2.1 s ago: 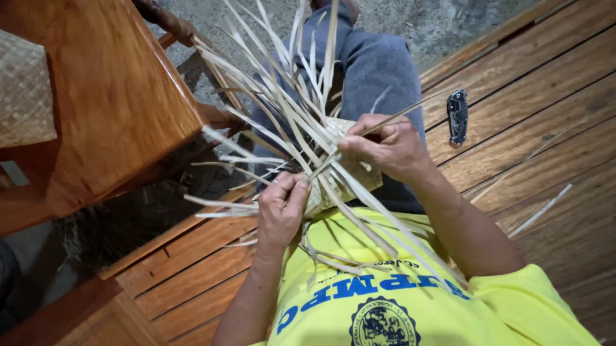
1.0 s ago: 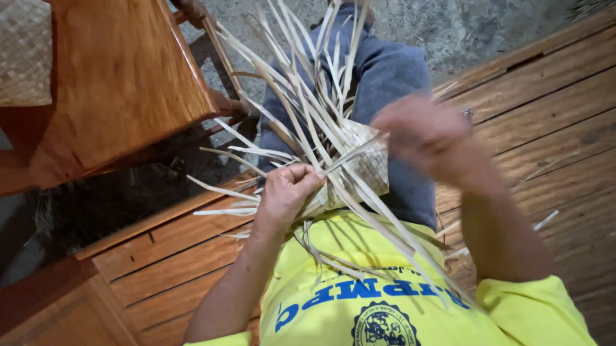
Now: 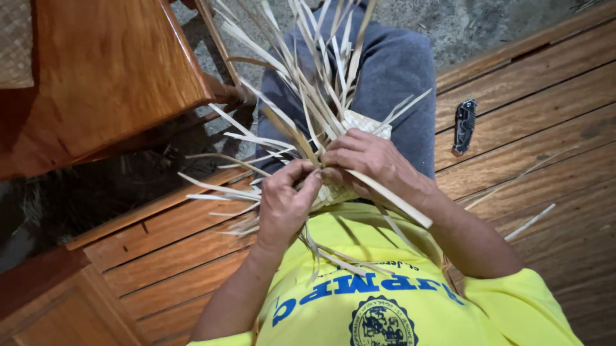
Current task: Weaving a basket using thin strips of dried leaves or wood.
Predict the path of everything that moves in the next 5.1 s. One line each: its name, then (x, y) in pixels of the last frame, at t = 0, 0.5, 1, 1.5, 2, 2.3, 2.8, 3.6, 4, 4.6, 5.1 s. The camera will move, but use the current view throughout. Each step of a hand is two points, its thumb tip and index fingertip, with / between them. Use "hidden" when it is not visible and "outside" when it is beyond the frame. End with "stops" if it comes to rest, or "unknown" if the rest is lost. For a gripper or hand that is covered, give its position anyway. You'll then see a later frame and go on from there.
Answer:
partly woven dried-leaf basket: (333, 154) (331, 155) (335, 154) (338, 158) (339, 159) (338, 157) (341, 157) (341, 155) (344, 152) (346, 153) (367, 118)
left hand: (319, 178)/(322, 175) (317, 173)/(324, 172) (320, 174)/(322, 177) (323, 174)/(324, 185) (321, 176)/(321, 183) (324, 178)/(326, 176) (323, 173)/(330, 178) (331, 175)/(336, 171) (341, 176)/(341, 172) (339, 163)/(336, 172) (358, 146)/(354, 146)
right hand: (329, 174)/(322, 164) (339, 185)/(322, 177) (343, 176)/(333, 174) (342, 206)/(333, 202) (332, 171)/(325, 161) (336, 167)/(328, 157) (343, 189)/(335, 181) (350, 187)/(341, 179) (345, 152)/(350, 149) (344, 188)/(350, 187) (351, 172)/(352, 168)

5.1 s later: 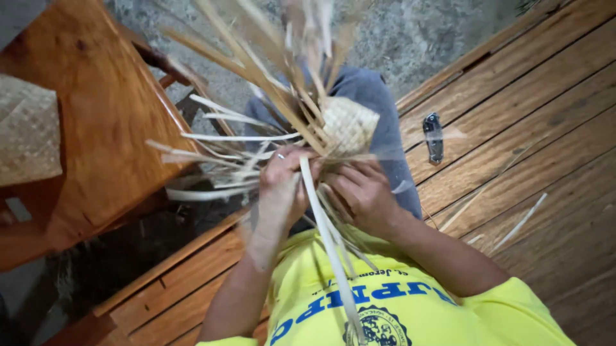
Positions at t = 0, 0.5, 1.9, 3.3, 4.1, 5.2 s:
partly woven dried-leaf basket: (325, 135) (321, 145) (314, 142) (311, 142) (309, 145) (306, 144)
left hand: (322, 160)/(319, 161) (321, 165)/(320, 173) (316, 159)/(312, 151) (294, 135)/(301, 149) (293, 169)/(295, 166) (287, 175)/(293, 167)
right hand: (321, 185)/(322, 181) (335, 199)/(344, 201) (361, 215)/(365, 220) (315, 178)/(322, 157) (310, 177)/(318, 161) (296, 166)/(304, 162)

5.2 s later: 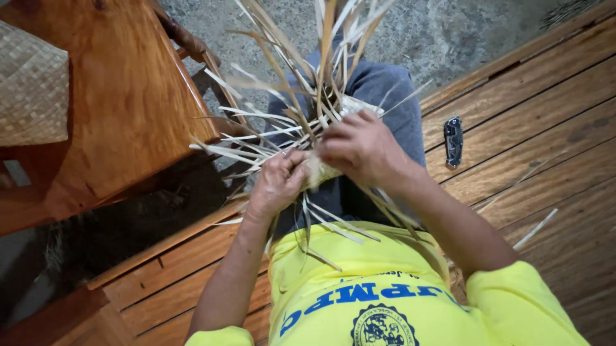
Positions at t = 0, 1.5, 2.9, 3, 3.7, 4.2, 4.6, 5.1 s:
left hand: (305, 167)/(311, 160) (309, 168)/(314, 164) (317, 172)/(319, 170) (314, 170)/(313, 168) (311, 168)/(315, 175) (308, 168)/(312, 165) (311, 169)/(313, 172) (313, 165)/(317, 163)
right hand: (317, 158)/(324, 155) (338, 180)/(329, 174) (316, 147)/(318, 147) (315, 145)/(319, 147) (332, 145)/(323, 135) (330, 157)/(331, 153) (322, 138)/(309, 144) (325, 145)/(334, 153)

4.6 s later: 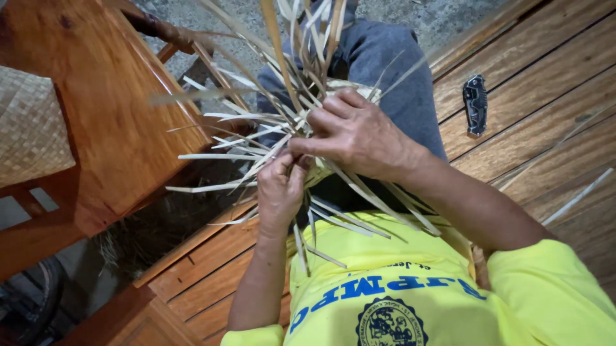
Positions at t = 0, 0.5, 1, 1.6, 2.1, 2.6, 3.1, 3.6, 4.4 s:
left hand: (306, 160)/(309, 163) (306, 156)/(310, 153) (312, 153)/(318, 152) (309, 151)/(313, 150) (311, 153)/(312, 151) (311, 165)/(315, 158) (310, 170)/(314, 166) (308, 178)/(309, 164) (317, 164)/(313, 158)
right hand: (304, 133)/(292, 140) (308, 140)/(321, 145) (310, 141)/(323, 138) (324, 151)/(316, 150) (307, 153)/(312, 147) (306, 144)/(311, 147) (306, 143)/(310, 146) (304, 140)/(306, 142) (305, 139)/(305, 142)

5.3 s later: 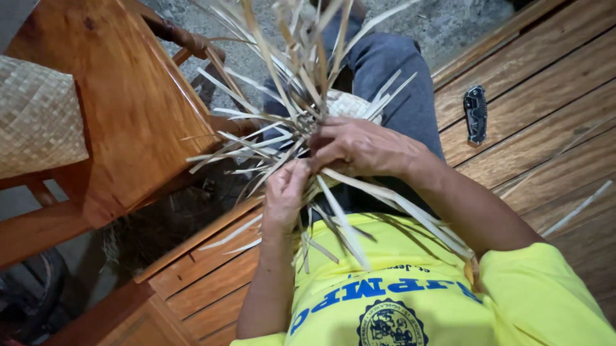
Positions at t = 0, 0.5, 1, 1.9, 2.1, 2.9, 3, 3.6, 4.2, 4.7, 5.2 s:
partly woven dried-leaf basket: (327, 135) (327, 138) (325, 140) (325, 139) (326, 140) (327, 144) (326, 145) (321, 145) (326, 147) stops
left hand: (305, 166)/(315, 174) (316, 170)/(321, 169) (319, 175)/(319, 174) (313, 171)/(316, 168) (309, 161)/(319, 166) (327, 172)/(326, 165) (328, 172)/(327, 165) (319, 166)/(323, 167) (324, 168)/(329, 165) (327, 168)/(329, 159) (339, 175)/(335, 168)
right hand: (319, 172)/(310, 171) (324, 174)/(314, 173) (319, 146)/(316, 140) (313, 164)/(313, 158) (331, 173)/(322, 172) (342, 159)/(336, 152) (341, 154)/(344, 149) (328, 162)/(331, 156) (336, 174)/(323, 166) (340, 177)/(326, 171) (331, 164)/(326, 157)

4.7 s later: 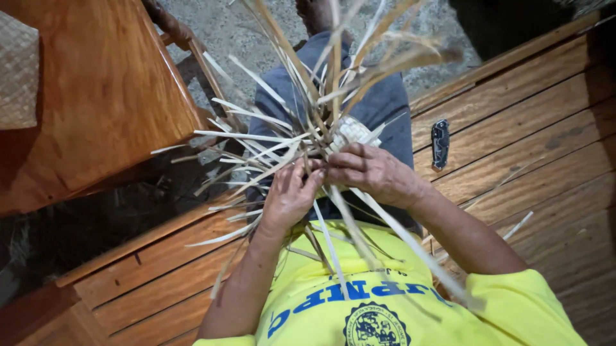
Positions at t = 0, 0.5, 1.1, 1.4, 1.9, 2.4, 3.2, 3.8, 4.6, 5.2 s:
left hand: (320, 173)/(322, 165) (331, 181)/(328, 174) (330, 175)/(326, 181) (332, 181)/(331, 182) (331, 177)/(329, 174) (328, 169)/(327, 174) (334, 170)/(330, 172) (332, 168)/(320, 173) (304, 188)/(303, 187) (301, 191)/(311, 188)
right hand: (340, 181)/(325, 174) (329, 168)/(325, 161) (347, 200)/(342, 195) (352, 190)/(340, 180) (447, 138)/(460, 135) (347, 188)/(339, 183) (348, 177)/(342, 173) (342, 187)/(346, 181) (323, 171)/(321, 161) (312, 192)/(308, 187)

